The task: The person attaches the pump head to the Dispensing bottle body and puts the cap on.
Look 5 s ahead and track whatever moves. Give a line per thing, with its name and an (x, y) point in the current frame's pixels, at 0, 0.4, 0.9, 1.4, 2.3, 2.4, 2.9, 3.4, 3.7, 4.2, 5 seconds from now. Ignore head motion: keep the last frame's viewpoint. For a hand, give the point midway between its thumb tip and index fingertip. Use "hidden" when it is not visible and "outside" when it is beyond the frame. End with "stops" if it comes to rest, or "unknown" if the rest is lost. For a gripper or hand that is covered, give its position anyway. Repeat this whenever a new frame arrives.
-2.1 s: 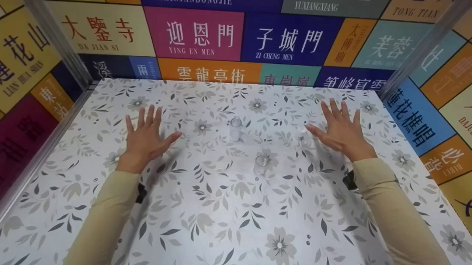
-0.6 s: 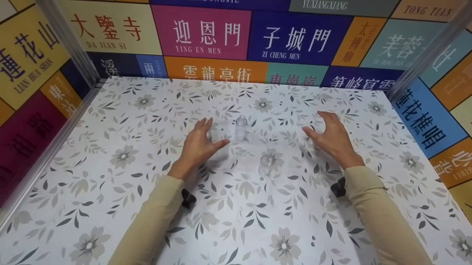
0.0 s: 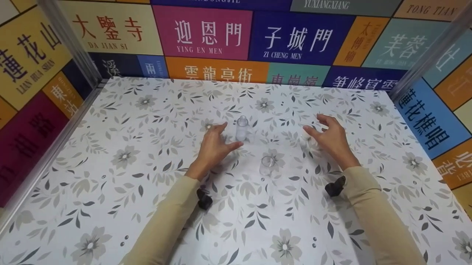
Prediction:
white pump head: (310, 135) (310, 135) (310, 135) (310, 135) (310, 130) (309, 130) (307, 128) (303, 125) (298, 122) (288, 118) (277, 113)
left hand: (238, 130) (243, 127) (247, 125) (250, 122) stops
right hand: (315, 117) (314, 119) (311, 124) (311, 125) (309, 126) (309, 127) (307, 126) (305, 122) (302, 119) (291, 115) (278, 109)

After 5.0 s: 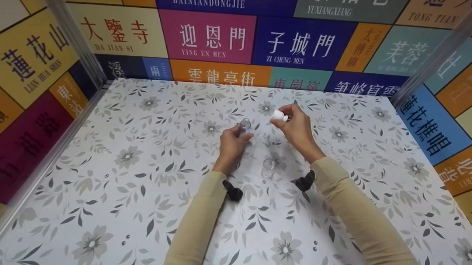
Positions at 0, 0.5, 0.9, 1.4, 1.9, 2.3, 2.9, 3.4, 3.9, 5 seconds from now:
white pump head: (280, 116) (268, 110) (262, 108) (257, 105) (251, 109) (249, 112) (246, 115) stops
right hand: (280, 113) (268, 107) (267, 105) (258, 100) (253, 104) (251, 106) (249, 110) stops

